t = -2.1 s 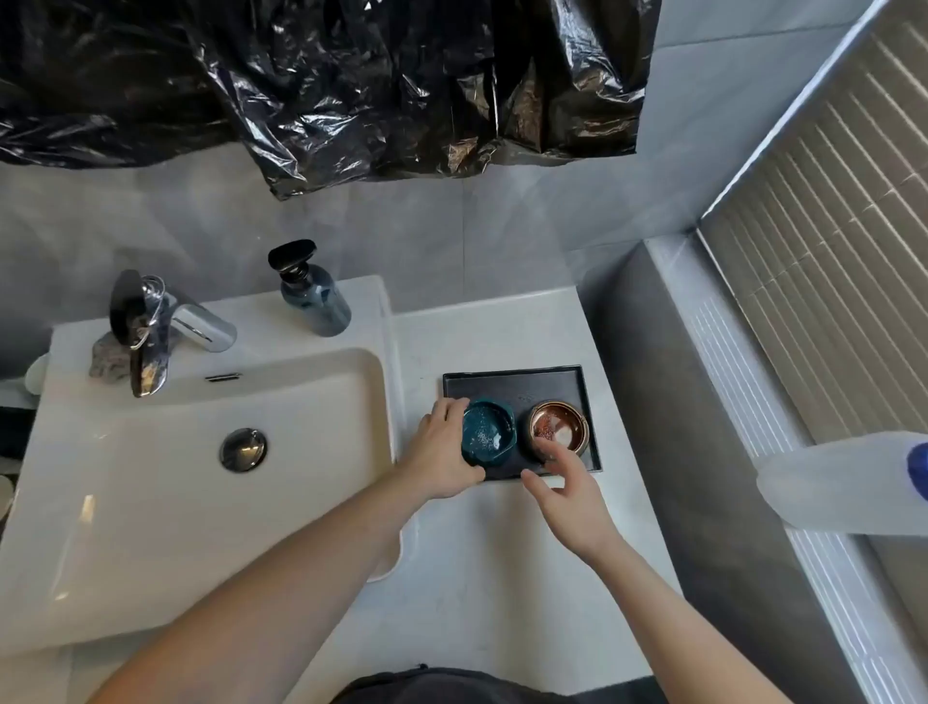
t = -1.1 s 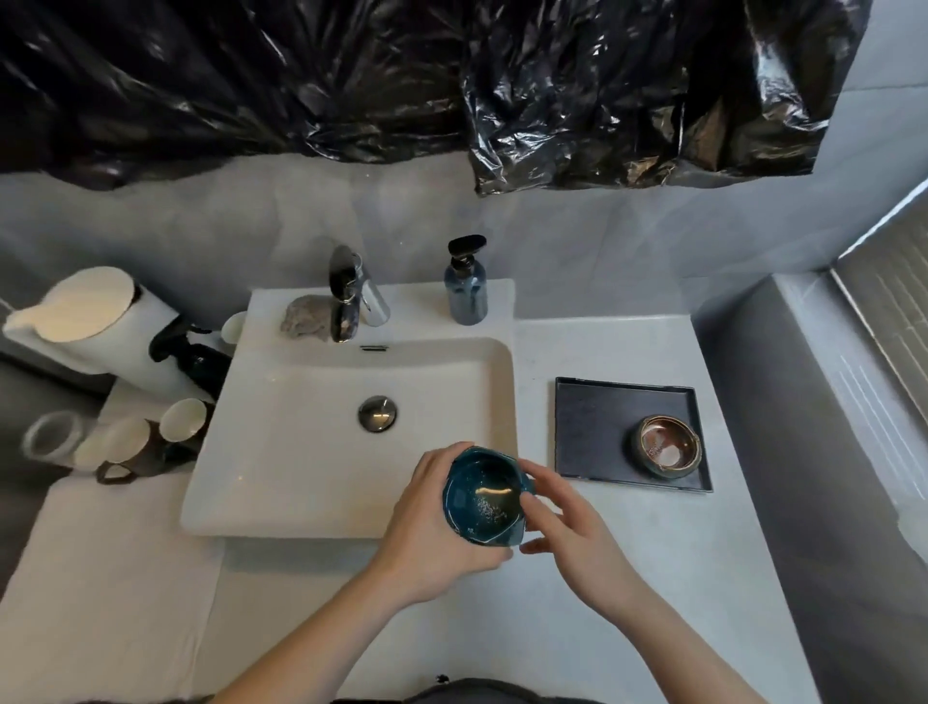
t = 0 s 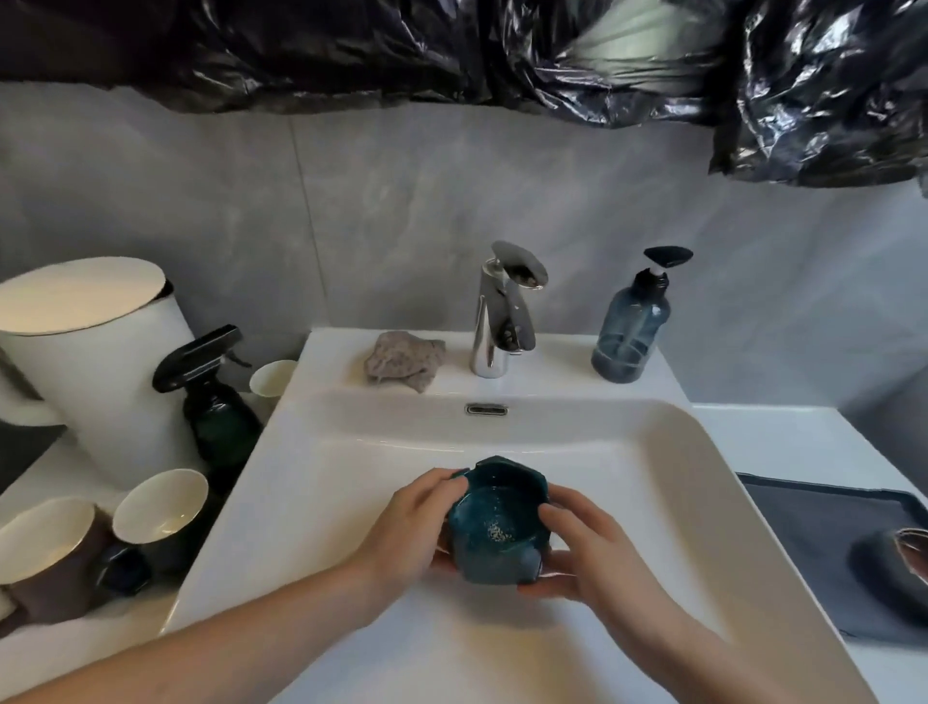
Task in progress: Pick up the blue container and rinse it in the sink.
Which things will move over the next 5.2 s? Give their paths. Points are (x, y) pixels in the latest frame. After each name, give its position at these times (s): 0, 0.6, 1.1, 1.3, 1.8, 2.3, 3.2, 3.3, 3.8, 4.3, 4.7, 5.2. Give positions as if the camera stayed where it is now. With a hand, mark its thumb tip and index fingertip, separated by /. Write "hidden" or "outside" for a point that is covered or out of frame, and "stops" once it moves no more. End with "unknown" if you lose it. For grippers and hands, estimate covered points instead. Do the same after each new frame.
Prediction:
dark teal faceted container: (499, 521) (494, 527) (482, 440) (486, 456) (496, 447) (496, 445) (506, 456) (507, 456) (510, 466) (521, 459) stops
chrome faucet lever: (519, 264) (519, 264) (519, 264) (513, 260) (518, 260) (510, 247) stops
left hand: (461, 478)/(484, 487) (458, 477)/(482, 502) (434, 400)/(447, 415) (443, 410)/(460, 421) (457, 405)/(469, 423) (457, 403)/(470, 421) (467, 414)/(482, 438) (471, 413)/(486, 435) (463, 429)/(492, 455) (480, 416)/(494, 436) (476, 419)/(492, 441) (473, 414)/(482, 436)
right hand: (549, 513)/(521, 497) (547, 523)/(524, 505) (564, 294)/(573, 264) (528, 271)/(530, 251) (547, 250)/(536, 258) (530, 251)/(529, 236) (552, 429)/(535, 441) (557, 431)/(536, 446) (569, 438)/(545, 472) (575, 437)/(558, 461) (577, 443)/(560, 485) (583, 442)/(563, 485)

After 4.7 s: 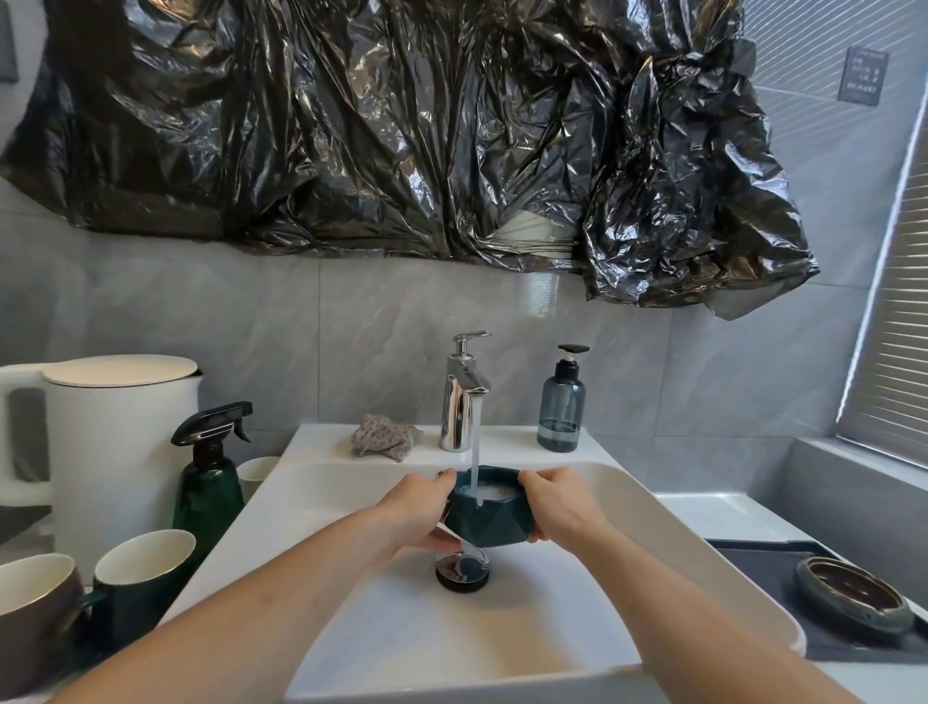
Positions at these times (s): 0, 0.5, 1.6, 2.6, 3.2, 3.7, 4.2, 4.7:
left hand: (448, 470)/(462, 497) (446, 466)/(454, 496) (446, 466)/(451, 502) (448, 464)/(451, 494) (451, 463)/(456, 446) (447, 461)/(459, 447) (438, 465)/(439, 494) (437, 463)/(436, 496)
right hand: (532, 475)/(523, 512) (536, 471)/(525, 508) (538, 478)/(525, 508) (535, 485)/(503, 485) (537, 479)/(499, 459) (534, 477)/(499, 461) (525, 464)/(506, 490) (518, 466)/(500, 492)

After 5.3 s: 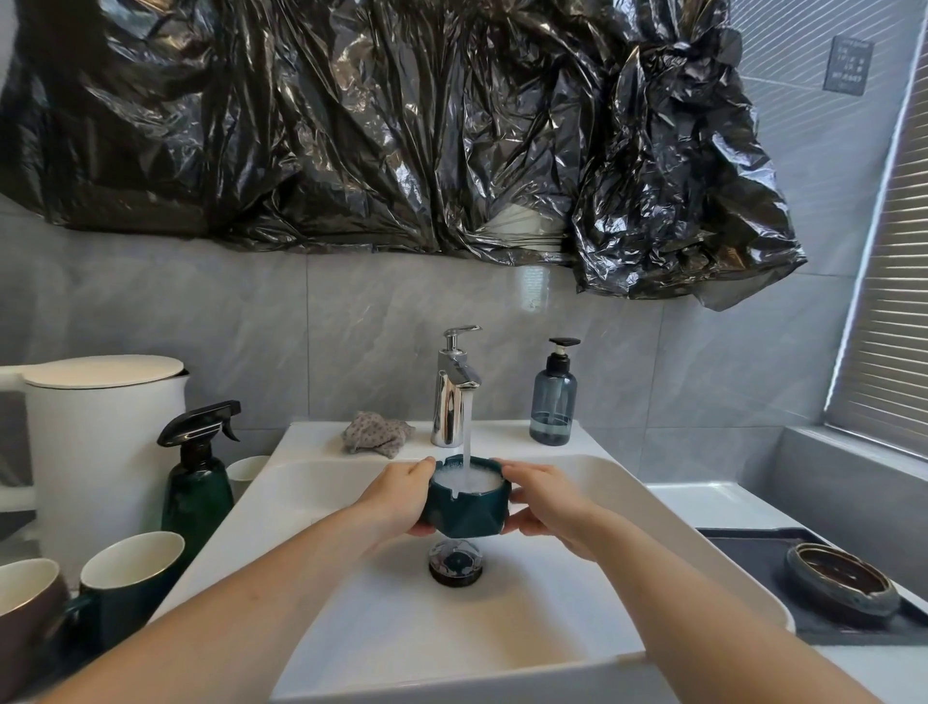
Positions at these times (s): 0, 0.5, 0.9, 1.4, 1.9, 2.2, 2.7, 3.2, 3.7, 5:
dark teal faceted container: (467, 496) (473, 494) (477, 488) (479, 477) (477, 481) (474, 491) (471, 475) stops
left hand: (426, 457)/(439, 488) (432, 458)/(450, 484) (439, 459)/(460, 459) (439, 455)/(452, 432) (441, 458)/(452, 432) (439, 451)/(453, 469) (474, 444)/(471, 463) (463, 503)/(459, 462) (463, 501)/(457, 464) (435, 498)/(462, 453)
right hand: (510, 465)/(487, 463) (518, 467)/(497, 488) (522, 469)/(487, 465) (524, 468)/(494, 442) (521, 478)/(491, 450) (521, 473)/(490, 456) (518, 457)/(492, 476) (516, 455)/(486, 455) (519, 448)/(489, 449) (515, 468)/(487, 450)

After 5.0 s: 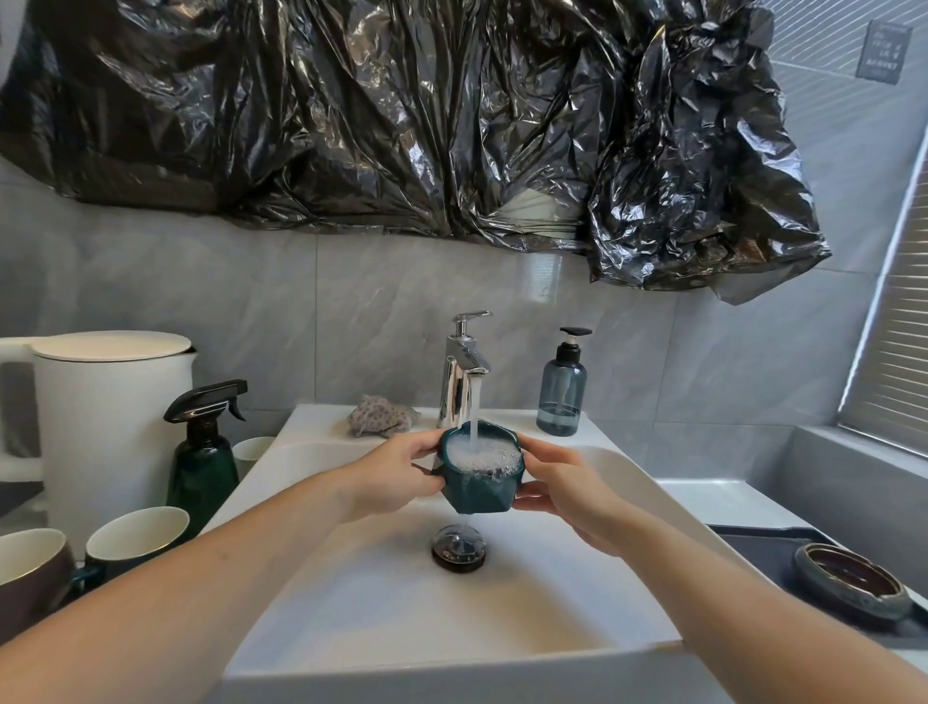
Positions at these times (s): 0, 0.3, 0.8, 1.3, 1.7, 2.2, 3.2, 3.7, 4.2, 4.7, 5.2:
left hand: (440, 484)/(469, 440) (437, 457)/(468, 438) (440, 457)/(455, 424) (439, 461)/(457, 421) (439, 461)/(459, 422) (433, 461)/(461, 462) (431, 456)/(452, 469) (437, 465)/(455, 473) (434, 456)/(450, 468) (440, 462)/(465, 462) (440, 458)/(462, 426)
right hand: (521, 456)/(494, 437) (523, 463)/(498, 439) (521, 470)/(500, 437) (520, 486)/(506, 441) (521, 496)/(507, 449) (526, 468)/(502, 452) (522, 456)/(504, 447) (521, 453)/(502, 443) (512, 454)/(493, 474) (516, 459)/(492, 479) (521, 466)/(498, 450)

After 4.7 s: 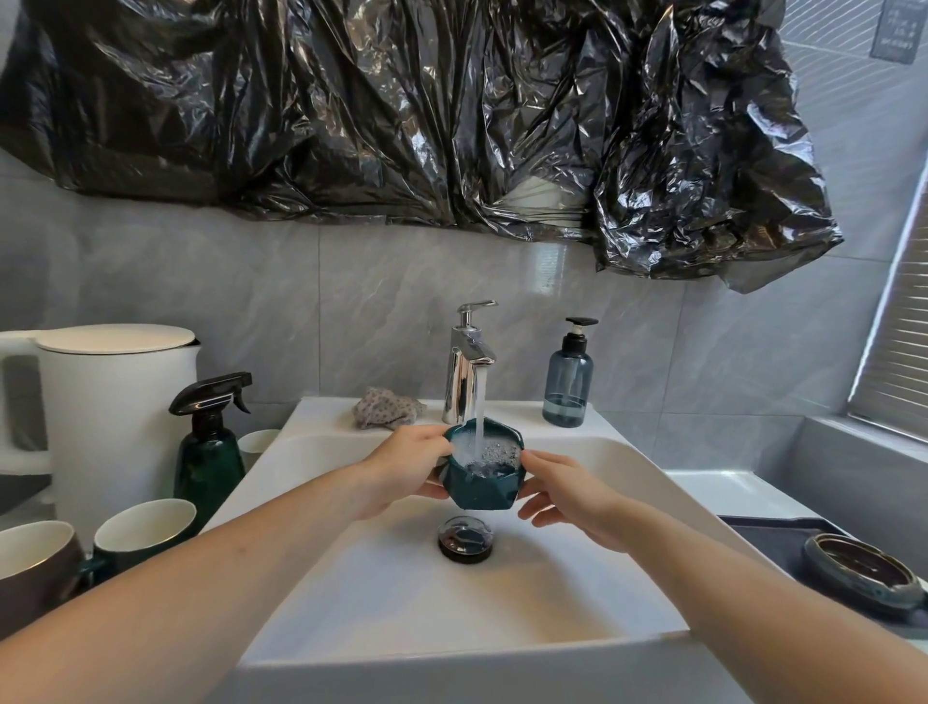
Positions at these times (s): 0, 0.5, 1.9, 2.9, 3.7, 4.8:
left hand: (446, 453)/(471, 453) (446, 449)/(468, 418) (447, 448)/(468, 424) (432, 445)/(442, 468) stops
right hand: (522, 450)/(499, 470) (527, 457)/(504, 441) (523, 472)/(509, 451) (518, 445)/(502, 462) (515, 452)/(499, 468) (515, 453)/(499, 472)

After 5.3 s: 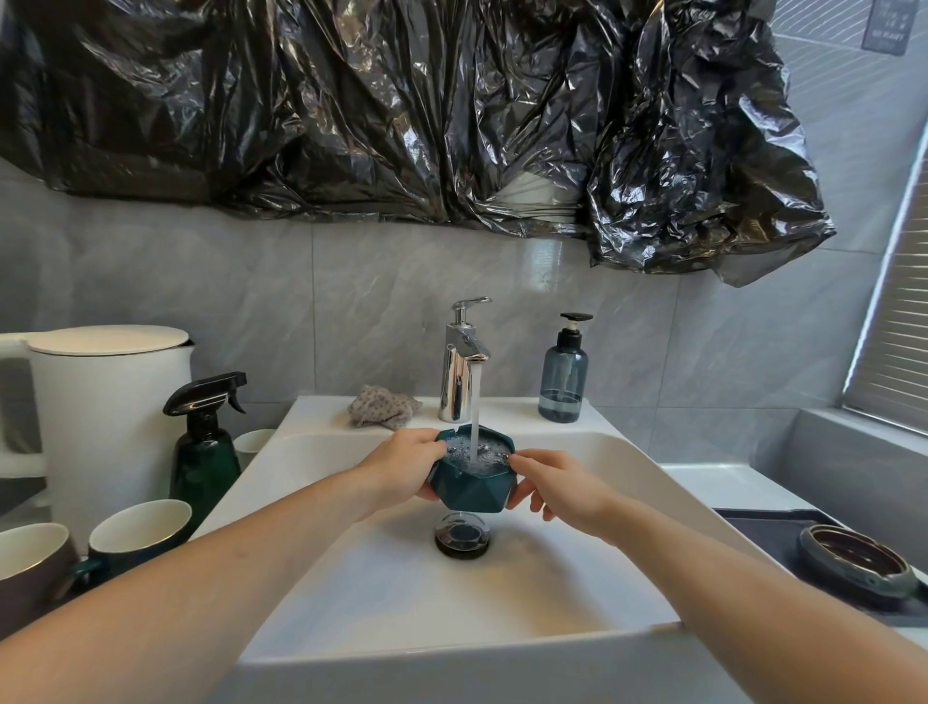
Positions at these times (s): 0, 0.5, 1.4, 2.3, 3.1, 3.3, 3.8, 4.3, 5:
dark teal faceted container: (473, 469) (481, 455) (487, 464) (469, 459) (465, 460) (470, 462) (465, 456) (444, 450) (443, 454)
left hand: (439, 445)/(457, 456) (448, 446)/(462, 417) (461, 450)/(472, 408) (435, 434)/(445, 452) (427, 426)/(438, 446) (436, 415)/(441, 447) (478, 499)/(455, 437) (464, 486)/(432, 427) (467, 486)/(432, 433)
right hand: (514, 454)/(497, 470) (519, 455)/(508, 432) (523, 489)/(514, 448) (508, 442)/(491, 450) (496, 433)/(481, 459) (502, 435)/(486, 461) (500, 430)/(485, 464) (490, 428)/(461, 458) (488, 432)/(463, 458)

